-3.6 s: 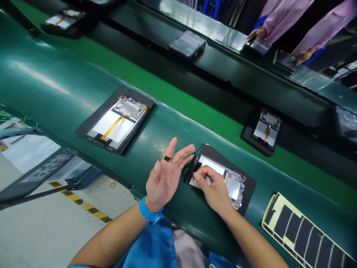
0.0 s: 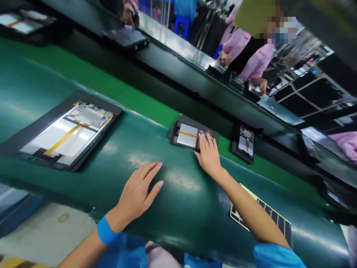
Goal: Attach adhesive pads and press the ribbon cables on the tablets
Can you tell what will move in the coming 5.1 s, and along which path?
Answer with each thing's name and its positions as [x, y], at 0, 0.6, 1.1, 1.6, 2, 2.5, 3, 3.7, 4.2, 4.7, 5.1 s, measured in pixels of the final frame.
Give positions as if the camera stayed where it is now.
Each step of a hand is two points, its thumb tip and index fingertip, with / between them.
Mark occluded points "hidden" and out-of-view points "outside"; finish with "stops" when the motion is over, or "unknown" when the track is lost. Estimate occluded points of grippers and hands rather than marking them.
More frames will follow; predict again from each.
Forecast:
open tablet on black foam mat: [194, 138] [213, 135] stops
open tablet on black foam mat: [245, 142] [245, 142] [251, 143] [245, 149] [211, 178] [198, 180] [192, 190] [194, 189] stops
left hand: [159, 182]/[163, 164] [165, 186]/[169, 173] [170, 192]/[174, 181] [170, 196]/[175, 184] [171, 193]/[175, 181] [172, 186]/[175, 180] [166, 183]/[167, 182] [167, 183]/[168, 184] [168, 199]/[174, 185] stops
right hand: [195, 157]/[197, 141] [251, 161]/[258, 155] [259, 157]/[257, 158] [251, 158]/[251, 163] [222, 217]/[213, 200] [224, 181]/[233, 168] [210, 209]/[213, 192] [178, 201]/[176, 184] [178, 202]/[177, 186] [179, 199]/[180, 183] [180, 191]/[178, 177]

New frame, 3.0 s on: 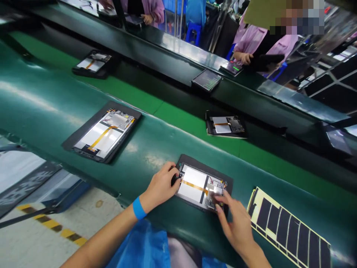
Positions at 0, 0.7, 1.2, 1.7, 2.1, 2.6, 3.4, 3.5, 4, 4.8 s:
left hand: [176, 178]/[177, 178] [177, 178]/[178, 179] [178, 193]/[184, 181] [178, 193]/[183, 181] [179, 194]/[183, 183] [181, 196]/[183, 183] [182, 197]/[183, 183] [182, 196]/[184, 182] [183, 197]/[185, 182] [184, 201]/[184, 182]
right hand: [219, 207]/[222, 190] [187, 196]/[185, 179] [187, 196]/[185, 180] [189, 194]/[188, 178] [190, 186]/[187, 172] stops

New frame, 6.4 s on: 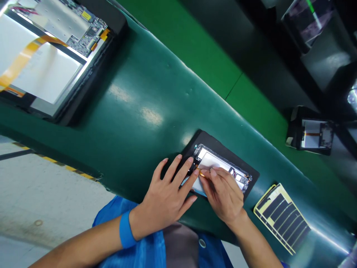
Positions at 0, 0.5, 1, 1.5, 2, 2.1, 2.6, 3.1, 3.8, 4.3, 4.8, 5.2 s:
small black adhesive pad: hidden hidden hidden hidden [212, 178] [214, 179] [212, 177] [211, 176] [211, 175] [214, 172] [209, 177] [193, 170]
left hand: [197, 194]/[199, 171] [198, 196]/[198, 171] [198, 195]/[198, 169] [195, 193]/[197, 171] [194, 193]/[198, 171] [194, 193]/[198, 171] [193, 193]/[196, 170] [190, 192]/[197, 171] [189, 192]/[196, 170] [190, 190]/[196, 170] [187, 188]/[194, 172] [182, 189]/[188, 174]
right hand: [204, 179]/[212, 171] [203, 187]/[206, 179] [203, 191]/[209, 181] [203, 191]/[207, 181] [205, 191]/[211, 180] [205, 191]/[212, 181] [203, 191]/[208, 179] [204, 190]/[212, 179] [203, 190]/[212, 177] [206, 191]/[217, 177] [215, 178]/[212, 179] [198, 168]/[198, 171]

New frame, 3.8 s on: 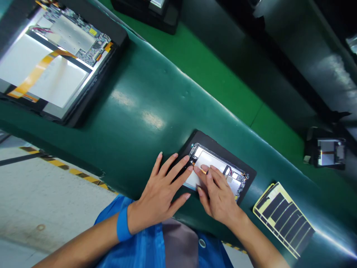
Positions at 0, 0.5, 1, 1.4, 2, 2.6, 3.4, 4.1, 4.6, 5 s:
open tablet on black foam mat: [219, 172] [219, 172] [219, 172] [219, 172] [219, 172] [219, 172] [215, 176] [232, 140] [290, 114] [290, 114]
open tablet on black foam mat: [151, 9] [151, 9] [151, 9] [151, 9] [151, 9] [151, 9] [151, 9] [151, 9] [151, 9] [220, 28]
small black adhesive pad: [208, 173] [210, 170] [205, 174] [190, 168] hidden hidden [192, 161] hidden hidden hidden
left hand: [187, 190]/[193, 168] [188, 188]/[193, 169] [184, 186]/[192, 171] [180, 186]/[185, 172] [180, 186]/[187, 172] [183, 186]/[192, 170] [185, 182]/[194, 165] [176, 165]/[186, 144] [195, 92]/[198, 88] [196, 50]/[199, 54]
right hand: [201, 189]/[207, 174] [203, 189]/[211, 173] [210, 175]/[207, 177] [194, 166]/[195, 169] [192, 164]/[196, 169] [190, 162]/[195, 165] [213, 162]/[208, 153] [225, 159]/[231, 140] [227, 146]/[229, 131] [228, 145]/[229, 132]

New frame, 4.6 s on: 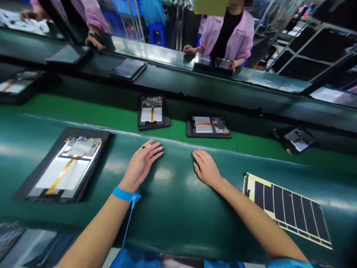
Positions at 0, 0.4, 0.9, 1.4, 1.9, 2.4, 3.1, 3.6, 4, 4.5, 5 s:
open tablet on black foam mat: [152, 111] [154, 111] [148, 104] [167, 140] [194, 189] stops
left hand: [150, 145]/[154, 141] [148, 123]/[152, 123] [160, 106]/[161, 108] unknown
right hand: [195, 164]/[190, 154] [195, 164]/[190, 154] [194, 164]/[191, 158] [198, 163]/[194, 157] [229, 185]/[225, 179] [192, 199]/[184, 193] [178, 202]/[176, 188] stops

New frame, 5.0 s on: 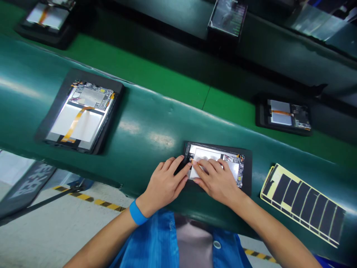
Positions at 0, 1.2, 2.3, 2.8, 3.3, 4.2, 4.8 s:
small black adhesive pad: hidden hidden [183, 174] [188, 164] [191, 156] stops
left hand: [185, 175]/[190, 164] [185, 176]/[192, 164] [191, 196]/[197, 184] [195, 195]/[203, 176] [177, 174]/[183, 164] [186, 177]/[192, 164] [191, 178]/[193, 159]
right hand: [195, 177]/[193, 163] [197, 176]/[194, 163] [187, 175]/[183, 173] [191, 173]/[191, 175] [192, 163]/[193, 165] [197, 156]/[195, 155] [207, 190]/[207, 171]

